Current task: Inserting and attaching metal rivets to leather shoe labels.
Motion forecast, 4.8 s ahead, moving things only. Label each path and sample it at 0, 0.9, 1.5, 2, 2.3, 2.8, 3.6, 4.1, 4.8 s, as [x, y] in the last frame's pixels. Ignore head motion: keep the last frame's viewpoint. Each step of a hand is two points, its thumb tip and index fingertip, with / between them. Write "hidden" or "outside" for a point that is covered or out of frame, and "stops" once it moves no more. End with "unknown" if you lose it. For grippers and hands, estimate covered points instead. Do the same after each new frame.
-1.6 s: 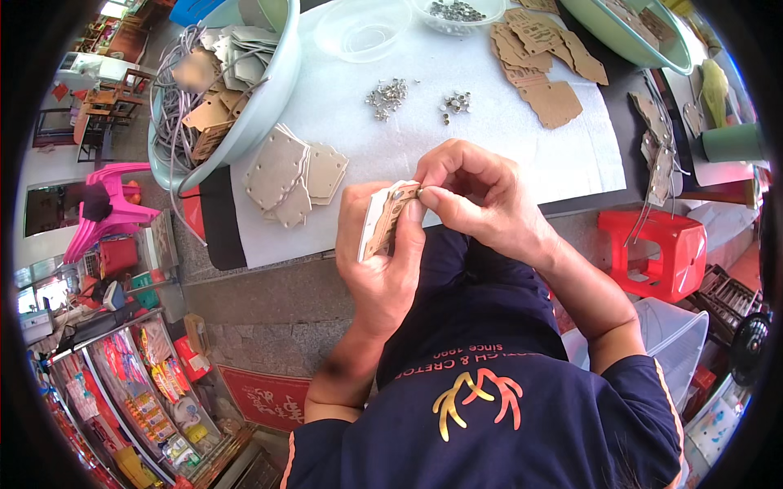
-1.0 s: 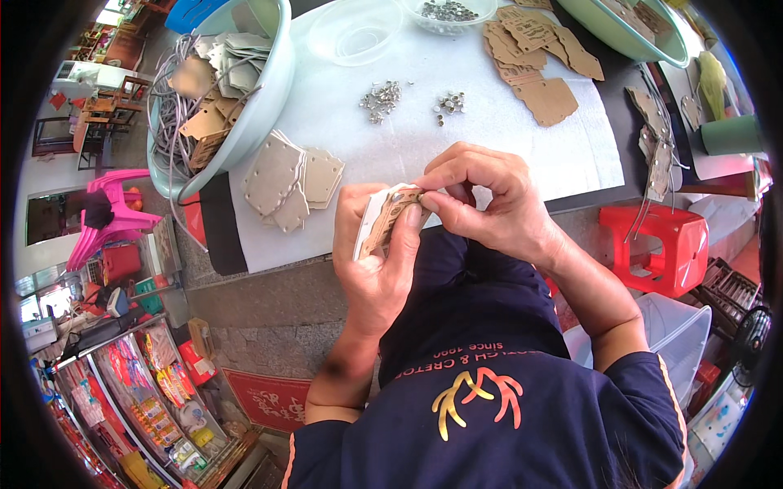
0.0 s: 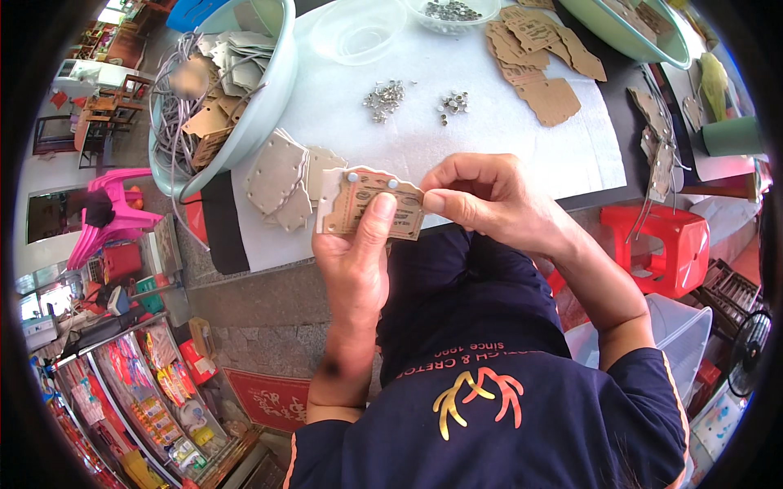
riveted brown label with grey backing: [371, 204] [360, 215] [358, 214] [359, 212] [360, 213] [357, 211] [348, 212] [353, 199] [355, 192]
small metal rivet post: hidden hidden hidden hidden hidden hidden [399, 162] [405, 189] [407, 173]
left hand: [383, 199]/[372, 173] [390, 222]/[372, 191] [386, 219]/[370, 191] [387, 220]/[371, 187] [387, 220]/[369, 190] [383, 219]/[374, 196] [371, 219]/[352, 186] [370, 204]/[353, 170] [371, 194]/[362, 165]
right hand: [430, 200]/[422, 195] [417, 194]/[419, 196] [388, 120]/[405, 112] [403, 117]/[414, 112] [398, 117]/[410, 114] [420, 149]/[420, 139] [414, 161]/[414, 152] [414, 194]/[409, 198] [418, 172]/[418, 180]

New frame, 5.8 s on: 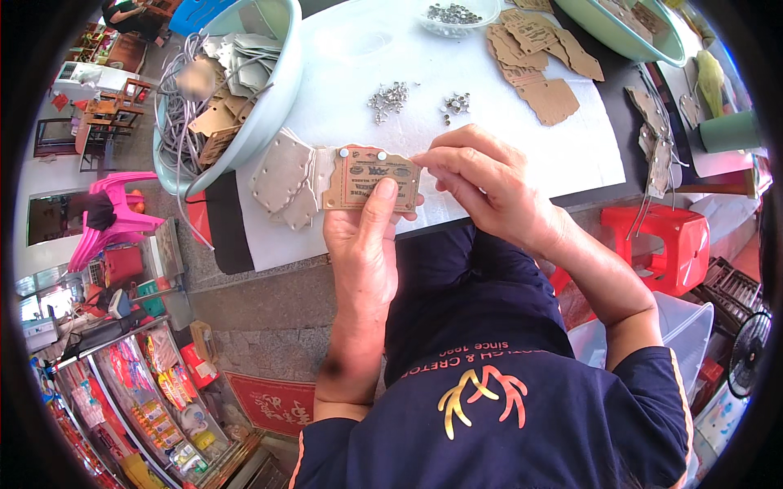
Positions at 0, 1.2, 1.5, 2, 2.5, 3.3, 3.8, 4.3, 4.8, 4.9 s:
riveted brown label with grey backing: [369, 178] [384, 169] [385, 166] [384, 166] [392, 169] [387, 165] [390, 164] [387, 165] stops
small metal rivet post: [412, 160] [419, 144] [420, 141] [416, 144] [424, 147] hidden hidden hidden hidden hidden
left hand: [387, 183]/[377, 153] [402, 171]/[395, 144] [401, 169]/[395, 142] [402, 172]/[397, 143] [411, 176]/[401, 144] [404, 172]/[402, 142] [407, 170]/[407, 146] [411, 171]/[402, 137] [405, 174]/[385, 134] [405, 175]/[384, 134]
right hand: [441, 175]/[428, 163] [442, 150]/[429, 132] [444, 151]/[438, 132] [451, 155]/[433, 140] [446, 148]/[438, 133] [444, 165]/[436, 175] [448, 171]/[437, 183] [445, 170]/[441, 182] [442, 173]/[434, 175] [441, 174]/[433, 177]

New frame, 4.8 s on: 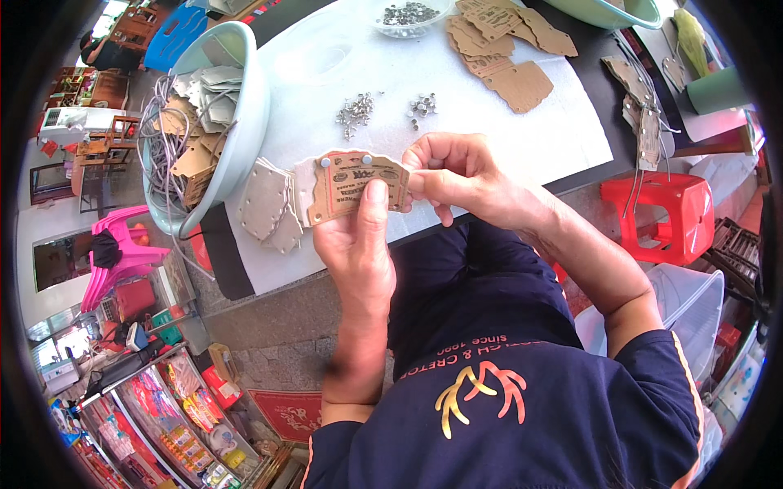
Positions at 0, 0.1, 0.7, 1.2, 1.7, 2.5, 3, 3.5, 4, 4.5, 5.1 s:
riveted brown label with grey backing: [355, 186] [353, 188] [358, 181] [361, 197] stops
left hand: [375, 189]/[351, 152] [375, 190]/[350, 153] [380, 185]/[360, 149] [394, 198]/[382, 170] [391, 206]/[384, 177] [398, 212]/[380, 183] [392, 208]/[374, 178] [395, 206]/[381, 178] [392, 206]/[381, 183] [391, 192]/[376, 168] [393, 196]/[385, 175]
right hand: [410, 183]/[405, 185] [410, 185]/[405, 187] [420, 167]/[419, 182] [426, 175]/[418, 188] [420, 183]/[421, 190] [435, 131]/[432, 123] [426, 145]/[434, 135] [440, 162]/[450, 151] [443, 156]/[448, 145] [420, 194]/[426, 191] [418, 194]/[426, 187]

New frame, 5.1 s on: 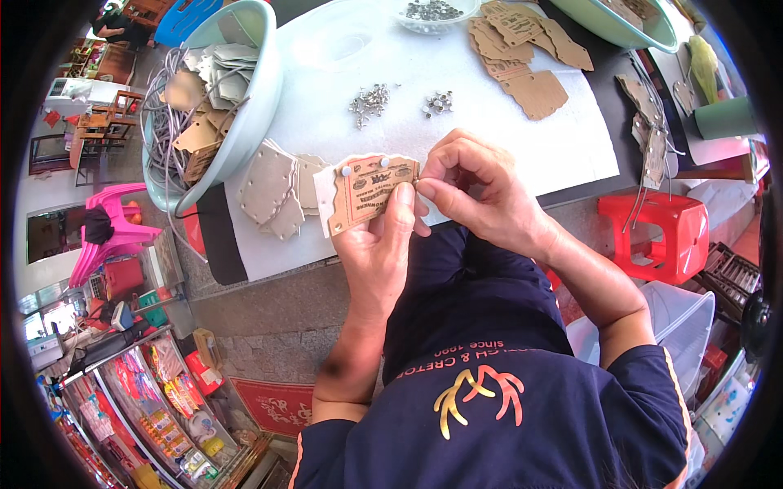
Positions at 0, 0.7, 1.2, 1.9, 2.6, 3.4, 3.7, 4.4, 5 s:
riveted brown label with grey backing: [368, 191] [375, 193] [383, 197] [386, 198] [474, 35] hidden hidden hidden hidden
brown printed leather label: [511, 23] [511, 23] [511, 23] [511, 23] [511, 23] [511, 23] [548, 4] [537, 11] [341, 232]
left hand: [404, 189]/[397, 167] [411, 189]/[400, 164] [419, 193]/[412, 165] [421, 194]/[416, 170] [407, 203]/[414, 192] [413, 192]/[423, 188] [417, 193]/[427, 189] [420, 208]/[426, 199] [327, 246]/[330, 224]
right hand: [429, 189]/[437, 183] [434, 188]/[439, 181] [438, 191]/[442, 180] [435, 189]/[442, 179] [544, 55]/[532, 71] [509, 37]/[517, 16] [560, 5]/outside [573, 25]/[561, 10] [368, 197]/[370, 219]

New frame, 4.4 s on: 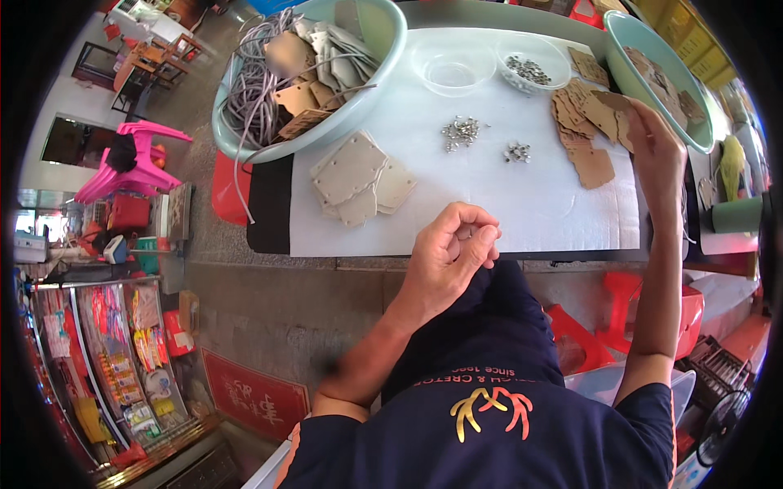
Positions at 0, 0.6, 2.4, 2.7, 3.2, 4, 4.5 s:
brown printed leather label: [613, 100] [415, 233] [418, 236] [429, 233] [441, 254] [456, 232] [454, 217]
grey leather backing piece: [350, 169] [350, 169] [440, 188] [446, 219] [469, 243] [459, 212] [442, 207]
left hand: [490, 232]/[494, 227] [398, 241]/[403, 223] [402, 239]/[398, 213] [403, 242]/[399, 221] [438, 263]/[435, 257] [400, 213]/[419, 172] [437, 218]/[452, 182]
right hand: [636, 118]/[630, 102] [452, 210]/[442, 230] [473, 198]/[473, 202] [481, 214]/[477, 218] [485, 225]/[469, 232] [481, 236]/[486, 219] [475, 236]/[489, 234]

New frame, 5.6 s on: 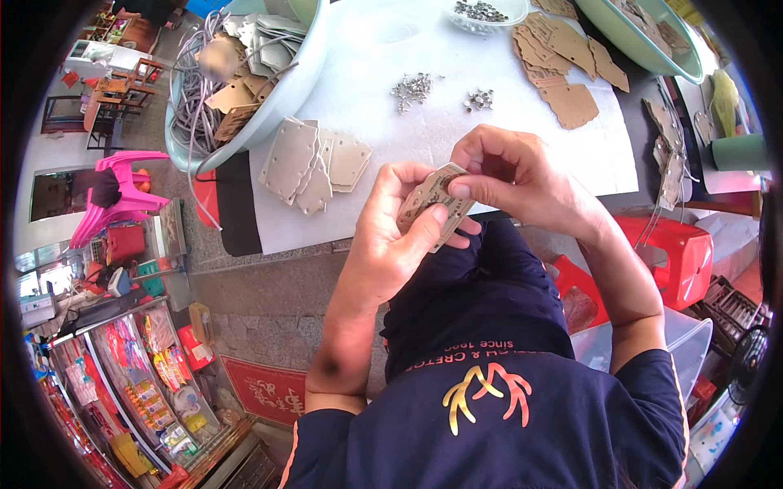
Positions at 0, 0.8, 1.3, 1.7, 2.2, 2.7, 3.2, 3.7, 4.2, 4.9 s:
brown printed leather label: [434, 208] [457, 186] [467, 182] [472, 183] [462, 183] [459, 187] [467, 196] [465, 196] [456, 201] [423, 207]
grey leather backing piece: [432, 203] [421, 182] [418, 180] [423, 179] [415, 181] [413, 184] [426, 188] [425, 189] [416, 193] [380, 198]
left hand: [440, 204]/[434, 175] [424, 193]/[421, 146] [425, 189]/[420, 146] [440, 187]/[430, 146] [436, 188]/[429, 146] [432, 188]/[429, 149] [448, 192]/[442, 153] [446, 189]/[441, 165] [430, 192]/[434, 178] [387, 199]/[397, 187]
right hand: [458, 187]/[464, 171] [485, 189]/[473, 147] [494, 184]/[479, 147] [496, 184]/[481, 149] [489, 187]/[474, 149] [483, 188]/[476, 152] [480, 175]/[471, 178] [481, 179]/[474, 173] [476, 180]/[463, 166] [418, 102]/[414, 95]

